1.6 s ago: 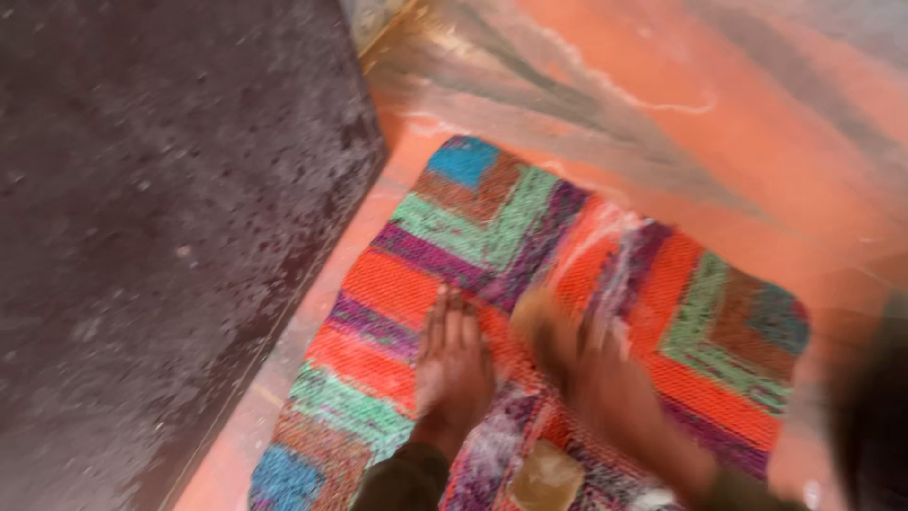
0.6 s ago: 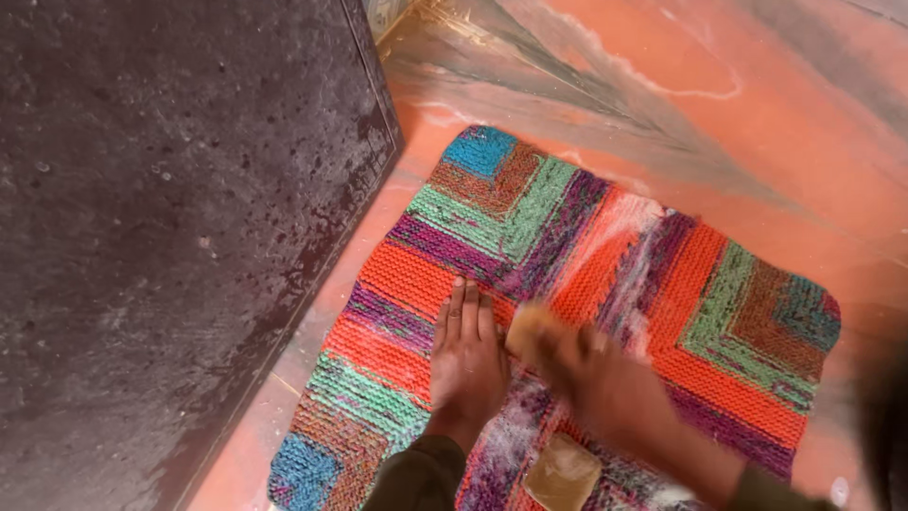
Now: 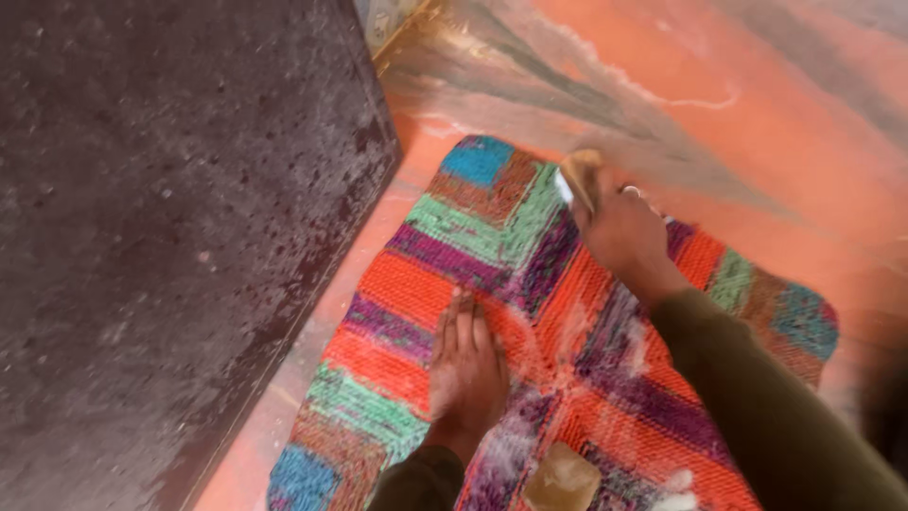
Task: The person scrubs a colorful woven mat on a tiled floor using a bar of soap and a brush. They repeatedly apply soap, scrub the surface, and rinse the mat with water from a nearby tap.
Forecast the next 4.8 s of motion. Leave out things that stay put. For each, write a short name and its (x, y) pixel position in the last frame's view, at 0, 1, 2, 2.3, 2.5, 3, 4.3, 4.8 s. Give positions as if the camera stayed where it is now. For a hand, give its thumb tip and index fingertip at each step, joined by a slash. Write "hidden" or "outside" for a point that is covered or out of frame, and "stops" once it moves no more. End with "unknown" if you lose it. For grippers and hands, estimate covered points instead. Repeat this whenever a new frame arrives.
wooden scrub brush: (586, 190) (519, 213) (457, 174) (438, 229) (517, 137) (575, 310) (813, 397) (716, 425)
brown soap bar: (562, 480) (562, 480) (562, 480) (562, 480) (562, 480) (562, 480) hidden (573, 380)
left hand: (498, 337)/(474, 300) (503, 336)/(476, 293) (504, 338)/(479, 292) (507, 342)/(483, 299) (506, 342)/(481, 297) (492, 337)/(471, 294) (762, 356)/(793, 331) (598, 384)/(581, 353)
right hand: (572, 203)/(601, 177) (507, 237)/(517, 190) (453, 197)/(439, 157) (443, 221)/(428, 182) (492, 172)/(514, 141) (597, 317)/(607, 272) (807, 408)/(847, 397) (722, 498)/(743, 463)

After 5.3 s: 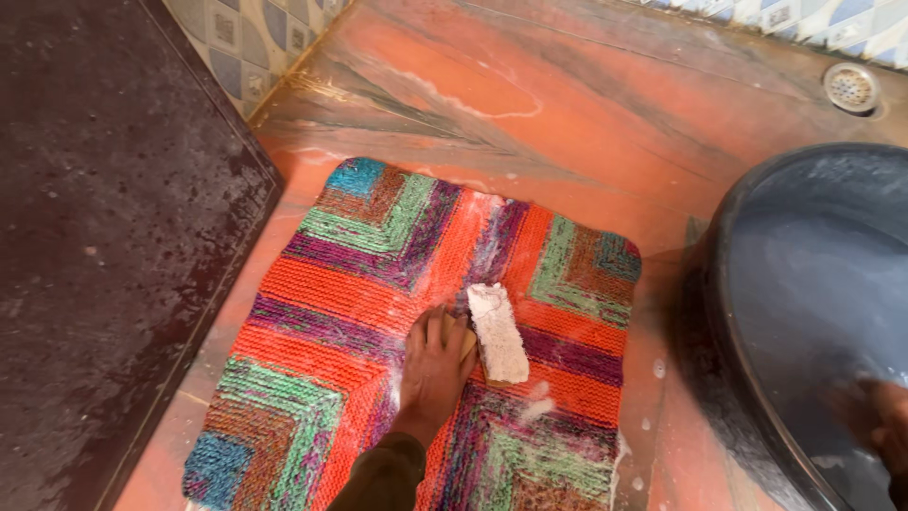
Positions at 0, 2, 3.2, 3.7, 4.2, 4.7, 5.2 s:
wooden scrub brush: (498, 334) (569, 361) (529, 294) (547, 209) (549, 202) (546, 218) (534, 270)
brown soap bar: (454, 338) hidden (448, 401) stops
left hand: (473, 351)/(462, 314) (484, 366)/(482, 361) (498, 296)/(495, 257) (498, 298)/(498, 263) (493, 293)/(494, 258) stops
right hand: (828, 297)/(806, 312) (560, 396)/(568, 355) (522, 313)/(537, 267) (530, 212)/(555, 191) (530, 206)/(554, 184) (533, 227)/(555, 194) (524, 282)/(540, 255)

